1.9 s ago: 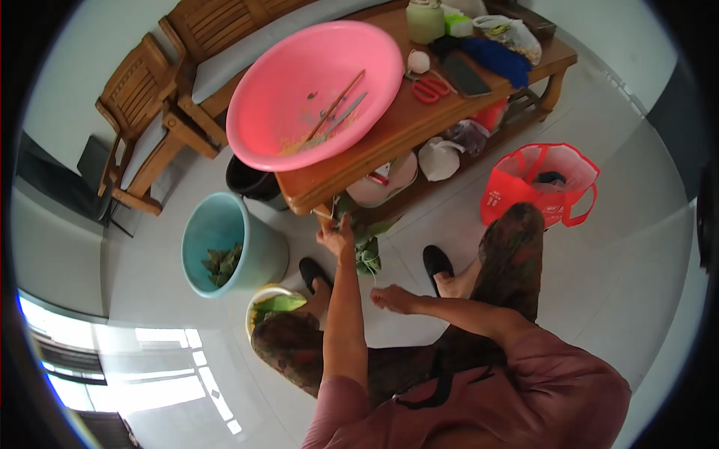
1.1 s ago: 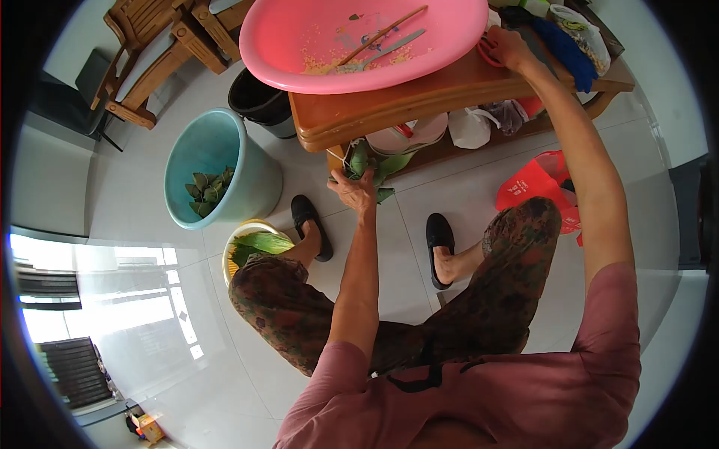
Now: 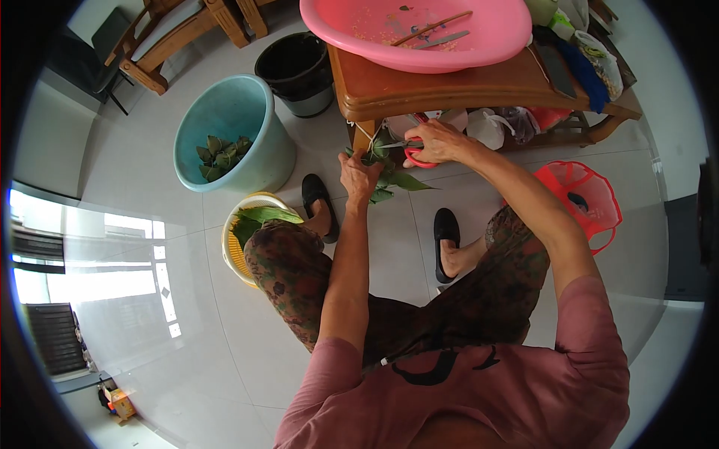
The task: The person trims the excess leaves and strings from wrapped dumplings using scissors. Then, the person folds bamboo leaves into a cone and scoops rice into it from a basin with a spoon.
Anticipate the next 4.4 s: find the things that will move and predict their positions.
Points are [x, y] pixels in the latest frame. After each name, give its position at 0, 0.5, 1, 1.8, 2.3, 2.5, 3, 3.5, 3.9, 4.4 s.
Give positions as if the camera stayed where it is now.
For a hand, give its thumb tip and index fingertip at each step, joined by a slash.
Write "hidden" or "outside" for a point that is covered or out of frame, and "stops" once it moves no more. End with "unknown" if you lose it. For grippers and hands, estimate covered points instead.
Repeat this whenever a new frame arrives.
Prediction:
red-handled scissors: [411, 147] [396, 147] [391, 146] [465, 213] [440, 297] [435, 314] [403, 304] [445, 326] [473, 312] [464, 335]
bunch of leaf-wrapped dumplings: [383, 168] [381, 166] [391, 182] [406, 277] [401, 264] [393, 261] [387, 258] [430, 280] [390, 256] [424, 275]
left hand: [381, 166]/[365, 152] [382, 164]/[367, 152] [387, 178]/[371, 168] [394, 247]/[393, 219] [377, 265]/[344, 245] [376, 295]/[359, 280] [369, 304]/[359, 296] [413, 259]/[420, 250] [430, 263]/[431, 250] [400, 308]/[397, 299]
right hand: [409, 167]/[410, 139] [389, 163]/[390, 137] [387, 167]/[391, 142] [466, 244]/[464, 206] [447, 319]/[436, 312] [438, 332]/[432, 332] [392, 316]/[400, 325] [452, 355]/[445, 337] [478, 332]/[473, 315] [490, 350]/[464, 353]

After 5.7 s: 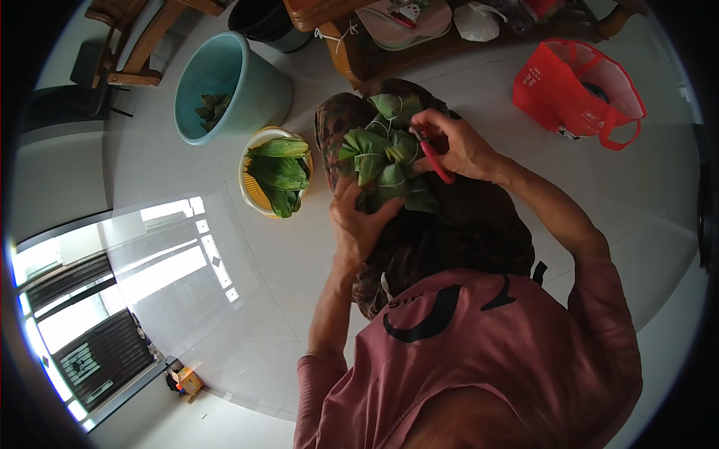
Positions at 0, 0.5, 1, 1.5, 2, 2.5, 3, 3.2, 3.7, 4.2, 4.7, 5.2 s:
red-handled scissors: [426, 146] [421, 138] [455, 161] [436, 158] [450, 163] [448, 163] [450, 191] [460, 161] [419, 139] [424, 141] [410, 149] [406, 154]
bunch of leaf-wrapped dumplings: [386, 154] [381, 149] [388, 144] [390, 149] [397, 152] [396, 153] [400, 158] [400, 158] [393, 157] [391, 151] stops
green leaf trimmings: hidden hidden hidden hidden hidden hidden [328, 192] [341, 231] [388, 219] [327, 161] [331, 155] [336, 149]
left hand: [398, 202]/[373, 180] [383, 180]/[367, 152] [385, 184]/[389, 171] [392, 199]/[397, 189] [401, 213]/[412, 201] [403, 220]/[415, 205] [352, 189]/[353, 185] [352, 227]/[352, 219] [383, 201]/[388, 182] [355, 159]/[356, 159] [360, 159]/[359, 153] [363, 157]/[364, 152]
right hand: [415, 167]/[416, 128] [411, 171]/[416, 124] [469, 171]/[454, 145] [453, 169]/[432, 155] [455, 188]/[443, 172] [454, 191]/[457, 181] [468, 198]/[464, 182] [457, 181]/[455, 146] [418, 167]/[412, 131] [431, 168]/[416, 126] [423, 179]/[409, 144] [415, 186]/[422, 152]

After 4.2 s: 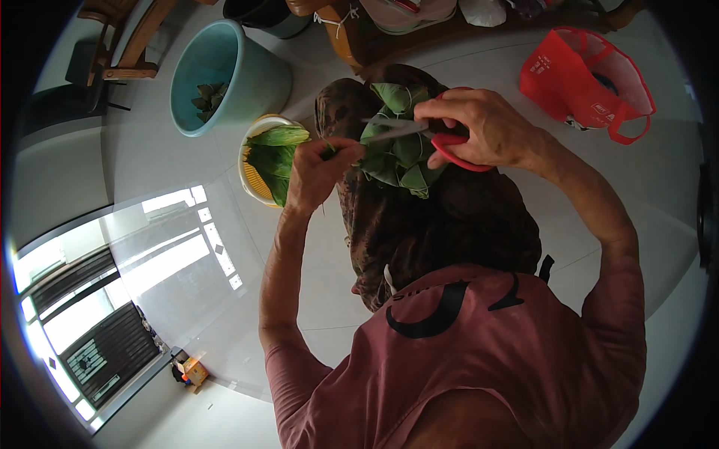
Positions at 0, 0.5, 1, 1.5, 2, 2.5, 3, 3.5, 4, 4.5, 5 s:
red-handled scissors: [431, 131] [416, 140] [413, 145] [440, 134] [417, 140] [398, 135] [353, 94] [395, 111] [398, 125] [371, 72] [357, 67]
bunch of leaf-wrapped dumplings: [397, 143] [392, 144] [392, 144] [399, 145] [393, 148] [393, 153] [394, 173] [383, 153] [384, 154] [366, 136] [359, 130]
green leaf trimmings: [328, 153] [331, 147] [337, 140] [310, 208] [340, 191] [338, 191] [342, 183] [326, 215] [340, 226] [333, 223] [339, 216]
left hand: [357, 150]/[359, 150] [363, 150]/[362, 143] [366, 148]/[367, 143] [308, 187]/[313, 187] [358, 179]/[353, 164] [359, 178]/[358, 170] [354, 174]/[351, 162] [321, 203]/[325, 196] [336, 207]/[339, 205] [358, 207]/[363, 200] [363, 203]/[350, 192]
right hand: [438, 160]/[423, 115] [431, 172]/[416, 135] [422, 181]/[430, 144] [441, 152]/[427, 118] [424, 158]/[405, 131] [416, 135]/[386, 123] [380, 139]/[384, 139] [406, 135]/[390, 101] [399, 153]/[389, 113] [351, 96]/[362, 81] [332, 80]/[347, 78]

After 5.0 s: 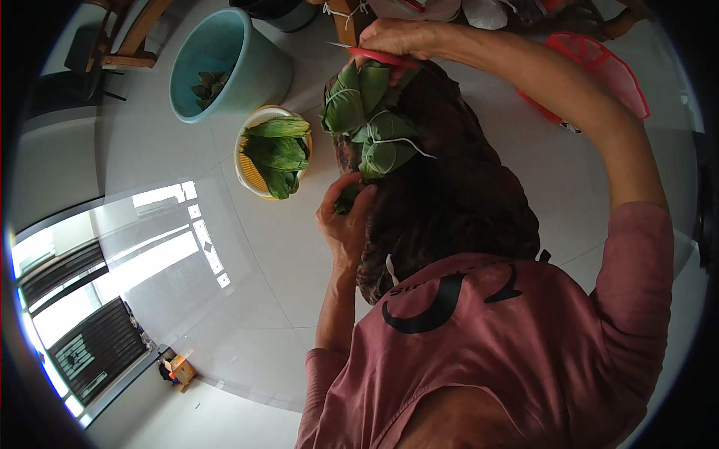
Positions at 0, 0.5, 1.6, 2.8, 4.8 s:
red-handled scissors: [371, 54] [399, 48] [449, 185] outside hidden
bunch of leaf-wrapped dumplings: [368, 116] [376, 120] [405, 133] [415, 126] [415, 126]
green leaf trimmings: [345, 201] [340, 197] [360, 219] [205, 115] hidden
left hand: [370, 188]/[356, 176] [367, 183]/[362, 184] [377, 201]/[371, 195] [190, 101]/[193, 94] unknown
right hand: [346, 64]/[359, 64] [373, 51]/[390, 58] [459, 213]/[449, 176] outside unknown

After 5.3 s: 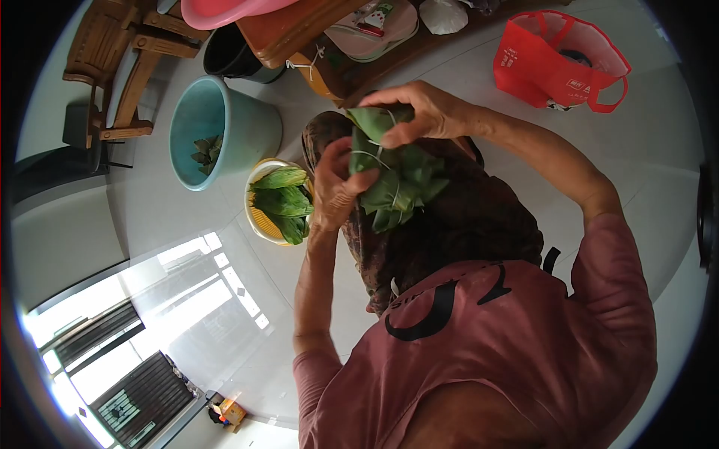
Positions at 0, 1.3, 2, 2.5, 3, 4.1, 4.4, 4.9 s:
bunch of leaf-wrapped dumplings: [391, 166] [282, 60] [303, 38] [345, 36] outside outside [413, 1] [410, 64]
left hand: [376, 170]/[357, 138] [232, 45]/[248, 21] [214, 5]/outside [293, 97]/[345, 68] [347, 29]/[410, 23] [396, 29]/[415, 3] [361, 60]/[390, 27] [377, 127]/[370, 77]
right hand: [386, 149]/[363, 111] [286, 84]/outside [287, 4]/outside outside outside outside outside [447, 42]/outside

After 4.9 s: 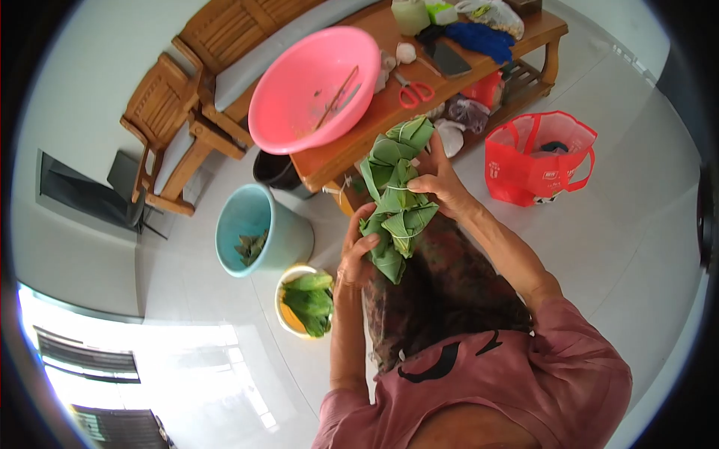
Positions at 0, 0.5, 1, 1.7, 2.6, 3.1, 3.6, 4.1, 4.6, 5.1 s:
red-handled scissors: [411, 90] [411, 90] [411, 90] [411, 90] [411, 90] [411, 90] [435, 102] [388, 221] [369, 217] [368, 224]
bunch of leaf-wrapped dumplings: [398, 196] [403, 218] [395, 214] [385, 223] [388, 225] [391, 231] [387, 232] [377, 240] stops
left hand: [378, 235]/[377, 205] [386, 255]/[381, 228] [372, 241]/[381, 225] [361, 230]/[379, 231] [364, 219]/[357, 206] [365, 227]/[358, 224] [364, 235]/[358, 232] [348, 235]/[347, 232] [345, 240]/[340, 236] [347, 247]/[343, 243]
right hand: [411, 184]/[416, 118] [414, 196]/[411, 168] [409, 178]/[384, 188] [399, 187]/[373, 193] [402, 215]/[390, 177] [416, 128]/[417, 124] [426, 102]/[428, 85] [405, 228]/[375, 212] [381, 216]/[365, 209] [379, 216]/[366, 215]

